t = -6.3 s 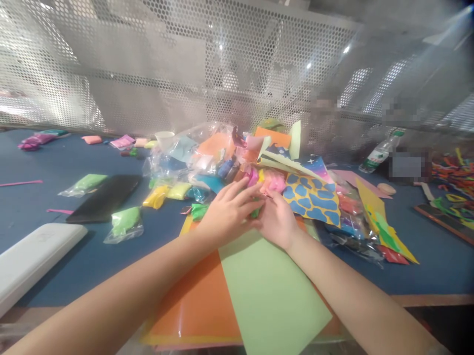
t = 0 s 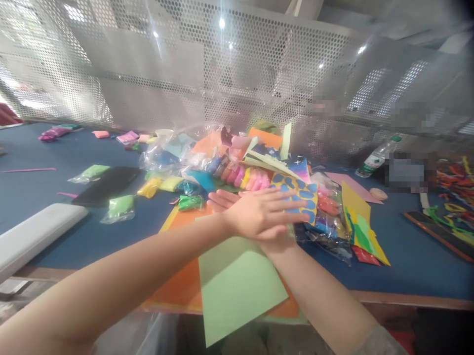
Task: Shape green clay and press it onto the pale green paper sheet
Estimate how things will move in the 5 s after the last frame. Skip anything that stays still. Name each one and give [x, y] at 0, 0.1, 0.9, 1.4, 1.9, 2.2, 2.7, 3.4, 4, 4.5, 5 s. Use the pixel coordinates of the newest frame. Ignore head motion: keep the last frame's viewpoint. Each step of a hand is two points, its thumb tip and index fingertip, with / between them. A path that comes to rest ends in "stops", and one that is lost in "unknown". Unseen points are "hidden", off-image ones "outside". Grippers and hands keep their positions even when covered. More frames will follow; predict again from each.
green clay piece: hidden hidden [225, 198] [223, 209] [225, 201] [227, 195] [231, 198] [222, 201] [224, 196] [237, 187] [250, 177]

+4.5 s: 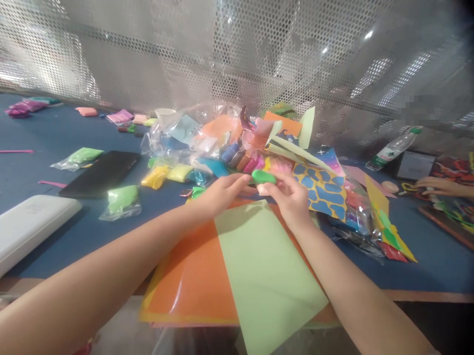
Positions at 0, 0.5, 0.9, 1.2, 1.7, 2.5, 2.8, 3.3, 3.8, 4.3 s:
green clay piece: [264, 177] [278, 166] [278, 166] [274, 168] [284, 166] [247, 229] [228, 235] [226, 239] [233, 235] [238, 233]
pale green paper sheet: [268, 266] [265, 272] [264, 279] [262, 281] [259, 242] [265, 258] [261, 253] stops
left hand: [253, 184]/[258, 186] [247, 213]/[246, 216] [255, 213]/[264, 207] [256, 218]/[255, 207] [237, 195]/[230, 198] [215, 227]/[222, 231] [206, 244]/[218, 234] [213, 257]/[225, 230] [231, 241]/[228, 230] [236, 240]/[238, 226]
right hand: [266, 183]/[266, 174] [283, 170]/[279, 167] [284, 170]/[278, 171] [281, 173]/[275, 175] [284, 172]/[284, 163] [253, 235]/[246, 225] [232, 240]/[227, 231] [233, 242]/[228, 235] [235, 243]/[232, 229] [245, 235]/[241, 230]

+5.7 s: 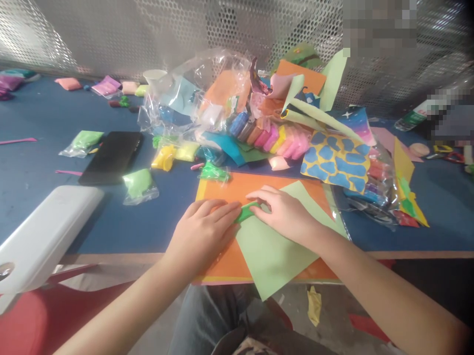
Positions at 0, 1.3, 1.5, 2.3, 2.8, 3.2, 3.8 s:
left hand: [236, 225]/[243, 212] [240, 245]/[254, 218] [239, 243]/[253, 219] [267, 288]/[268, 239] [263, 290]/[268, 243] [260, 289]/[268, 244] [259, 288]/[268, 244]
right hand: [254, 207]/[247, 200] [255, 245]/[245, 205] [257, 246]/[249, 205] [273, 244]/[254, 231] [263, 213]/[254, 202] [264, 209]/[258, 203] [270, 209]/[259, 202]

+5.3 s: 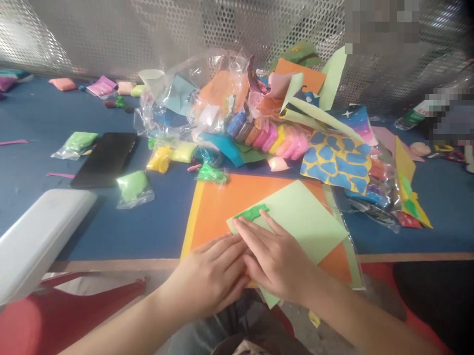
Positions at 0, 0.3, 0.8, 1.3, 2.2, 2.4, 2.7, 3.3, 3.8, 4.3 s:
green clay piece: [250, 214] [252, 214] [250, 209] [247, 214] [244, 221] [246, 219] [246, 218] [248, 217] [253, 211] [245, 221]
left hand: [246, 274]/[248, 262] [247, 275]/[249, 261] [237, 254]/[241, 227] [243, 263]/[250, 248] [247, 266]/[252, 244] [246, 266]/[252, 244] [246, 265]/[252, 244] [246, 267]/[252, 246] [246, 267]/[252, 245] [225, 248]/[227, 238]
right hand: [248, 254]/[231, 222] [251, 247]/[238, 214] [266, 240]/[246, 219] [257, 246]/[234, 223] [259, 230]/[251, 200] [262, 224]/[256, 195] [263, 223]/[258, 192] [259, 224]/[259, 188] [269, 213]/[270, 181] [247, 239]/[235, 230]

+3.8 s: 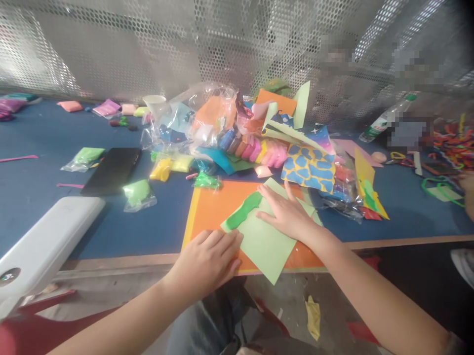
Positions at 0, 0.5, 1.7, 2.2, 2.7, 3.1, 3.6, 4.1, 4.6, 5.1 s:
green clay piece: [244, 211] [236, 218] [236, 218] [239, 215] [237, 217] [238, 217] [238, 217] [245, 210] [253, 201] [256, 201]
left hand: [238, 258]/[243, 239] [220, 242]/[222, 233] [221, 244]/[225, 235] [221, 244]/[224, 235] [221, 243]/[221, 237] [221, 243]/[223, 238] [222, 243]/[223, 238] [218, 245]/[228, 236] [211, 246]/[223, 240] [216, 248]/[232, 237]
right hand: [257, 212]/[257, 185] [239, 233]/[228, 227] [244, 225]/[235, 220] [247, 224]/[239, 217] [243, 242]/[230, 233] [244, 237]/[233, 231] [253, 224]/[242, 224] [228, 237]/[237, 228] [239, 217]/[240, 222] [237, 222]/[231, 219]

